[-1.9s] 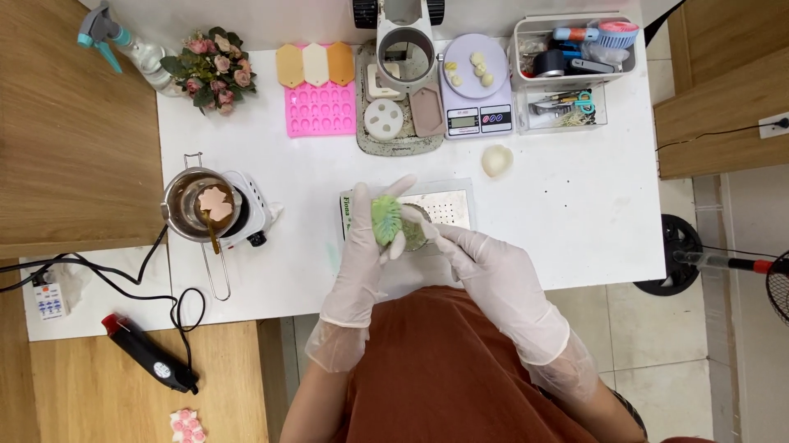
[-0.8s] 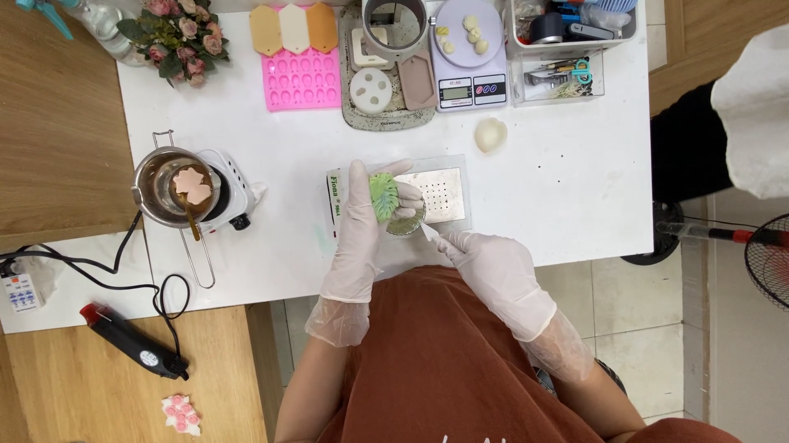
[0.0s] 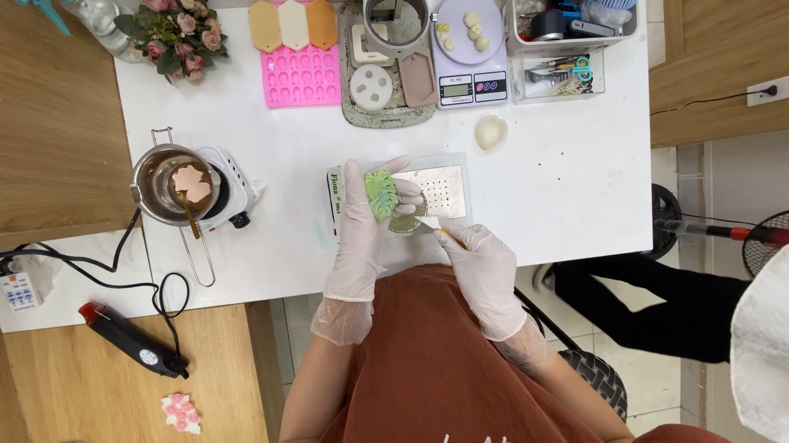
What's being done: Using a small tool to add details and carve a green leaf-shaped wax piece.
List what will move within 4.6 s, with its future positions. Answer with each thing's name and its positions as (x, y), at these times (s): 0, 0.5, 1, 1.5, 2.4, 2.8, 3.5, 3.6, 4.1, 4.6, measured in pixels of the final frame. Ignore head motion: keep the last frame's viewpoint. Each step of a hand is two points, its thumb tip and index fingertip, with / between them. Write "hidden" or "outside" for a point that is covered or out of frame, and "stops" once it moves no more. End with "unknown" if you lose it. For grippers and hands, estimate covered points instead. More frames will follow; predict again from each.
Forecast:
small white-tipped carving tool: (446, 233) (451, 232) (449, 228) (434, 225) (455, 229) (460, 233) (442, 206) (439, 201) (421, 189) (416, 198)
left hand: (348, 163)/(405, 161) (348, 164)/(405, 162) (349, 163)/(407, 162) (347, 163)/(406, 162) (345, 161)/(403, 159) (345, 162)/(404, 160) (355, 156)/(415, 145) (348, 152)/(406, 126) (353, 159)/(396, 122) (349, 159)/(395, 127)
right hand: (437, 236)/(441, 222) (444, 236)/(448, 220) (449, 235)/(448, 234) (432, 230)/(436, 241) (454, 229)/(451, 205) (454, 232)/(453, 208) (447, 217)/(437, 195) (449, 208)/(435, 182) (439, 190)/(430, 162) (430, 200)/(419, 167)

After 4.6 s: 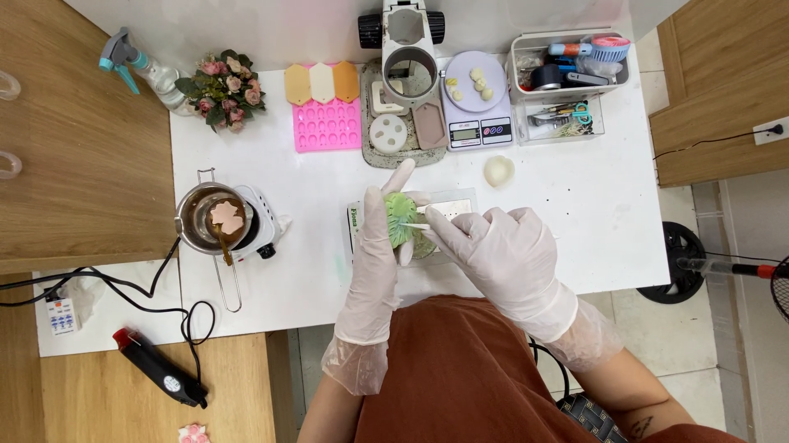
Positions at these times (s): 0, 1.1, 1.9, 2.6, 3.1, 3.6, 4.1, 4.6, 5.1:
small white-tipped carving tool: (427, 226) (429, 221) (427, 223) (437, 226) (449, 231) (457, 230) (450, 239) (454, 242) (445, 228)
left hand: (367, 191)/(408, 165) (366, 193)/(414, 169) (365, 192)/(418, 173) (368, 197)/(412, 183) (354, 195)/(395, 184) (361, 192)/(400, 183) (360, 193)/(399, 184) (358, 194)/(397, 184) (365, 186)/(409, 171)
right hand: (439, 229)/(429, 199) (443, 223)/(431, 191) (453, 223)/(431, 191) (442, 229)/(448, 211) (454, 231)/(451, 221) (465, 231)/(461, 222) (449, 245)/(471, 247) (457, 246)/(486, 246) (460, 233)/(445, 207)

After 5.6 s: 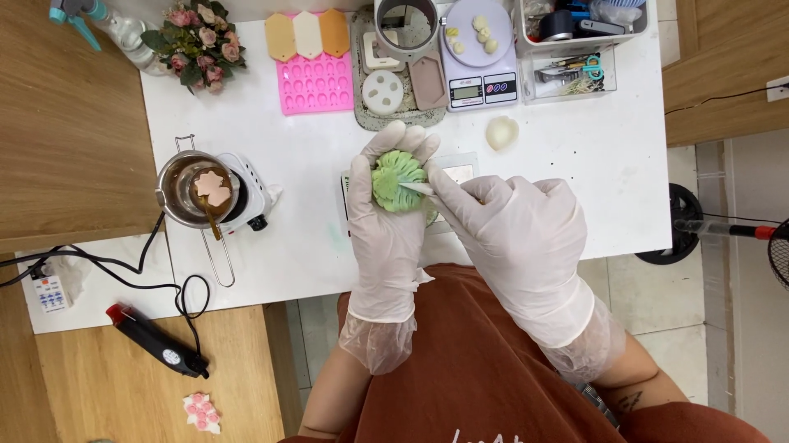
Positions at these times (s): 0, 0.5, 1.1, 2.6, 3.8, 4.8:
right hand: (451, 193)/(433, 155) (454, 198)/(431, 161) (464, 211)/(431, 170) (463, 208)/(428, 173) (466, 201)/(430, 165) (465, 211)/(428, 177)

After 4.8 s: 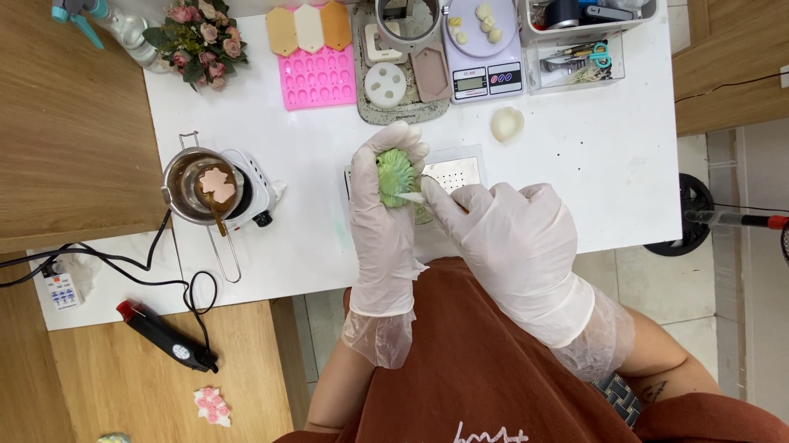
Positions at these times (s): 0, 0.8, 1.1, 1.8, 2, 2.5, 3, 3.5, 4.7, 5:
small white-tipped carving tool: (422, 198) (420, 195) (416, 199) (415, 203) (412, 204) (410, 200) (470, 180) (456, 204) (458, 213) (465, 216)
left hand: (358, 157)/(396, 134) (360, 157)/(395, 132) (358, 157)/(392, 133) (351, 157)/(390, 133) (350, 156)/(387, 134) (346, 156)/(382, 133) (349, 145)/(379, 130) (375, 155)/(400, 148) stops
right hand: (468, 205)/(430, 171) (470, 201)/(435, 169) (459, 199)/(437, 177) (447, 202)/(449, 194) (450, 204)/(444, 189) (459, 212)/(422, 174) (475, 192)/(479, 183) (459, 206)/(467, 202) (462, 218)/(466, 213) (465, 219)/(474, 220)

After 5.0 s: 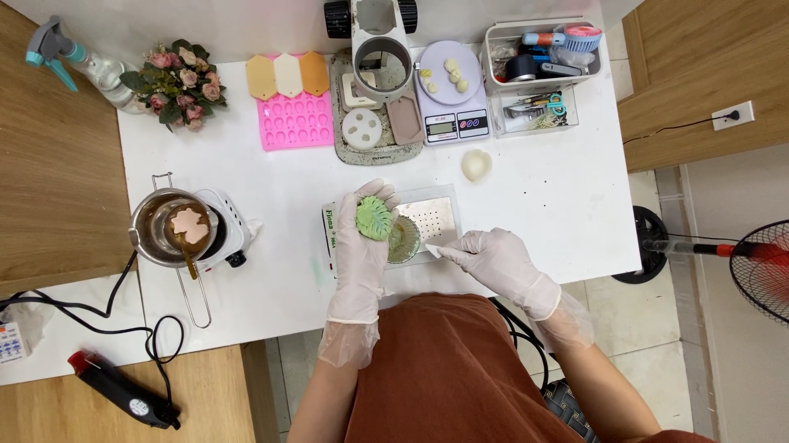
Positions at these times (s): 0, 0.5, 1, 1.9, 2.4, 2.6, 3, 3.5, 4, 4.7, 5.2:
green leaf-shaped wax piece: (374, 218) (376, 216) (375, 217) (370, 216) (369, 215) (368, 215) (368, 215) (369, 216) (376, 215) (392, 217) (388, 215)
small white-tipped carving tool: (439, 252) (445, 244) (450, 245) (431, 221) (440, 215) (432, 221) (442, 222) (448, 230) (443, 215) (417, 217) (412, 220)
left hand: (352, 193)/(375, 184) (351, 193)/(377, 184) (350, 194)/(376, 183) (340, 197)/(367, 184) (340, 195)/(368, 183) (340, 196)/(368, 183) (339, 196)/(367, 183) (339, 195)/(368, 183) (341, 191)/(372, 163) (363, 187)/(408, 174) (355, 187)/(406, 173)
right hand: (439, 255)/(448, 255) (433, 246)/(438, 234) (439, 246)/(446, 239) (426, 229)/(425, 213) (437, 223)/(437, 211) (428, 227)/(425, 214) (433, 224)/(434, 217) (440, 234)/(443, 227) (449, 220)/(435, 207) (448, 216)/(415, 193) (448, 219)/(415, 194)

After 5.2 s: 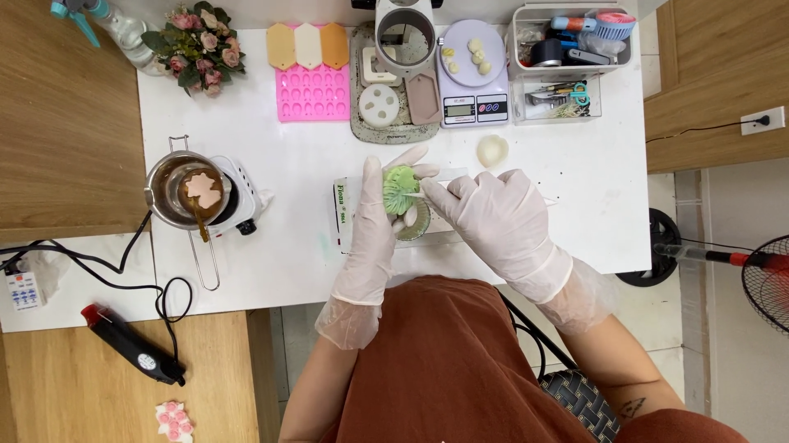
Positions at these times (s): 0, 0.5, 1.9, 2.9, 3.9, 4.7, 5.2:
left hand: (367, 157)/(421, 148) (366, 157)/(419, 148) (369, 159)/(417, 147) (364, 160)/(406, 140) (366, 162)/(407, 145) (366, 160)/(410, 147) (371, 160)/(418, 151)
right hand: (460, 198)/(428, 169) (457, 204)/(427, 176) (461, 205)/(430, 172) (459, 204)/(428, 171) (460, 210)/(429, 185) (461, 207)/(432, 178) (463, 213)/(435, 184)

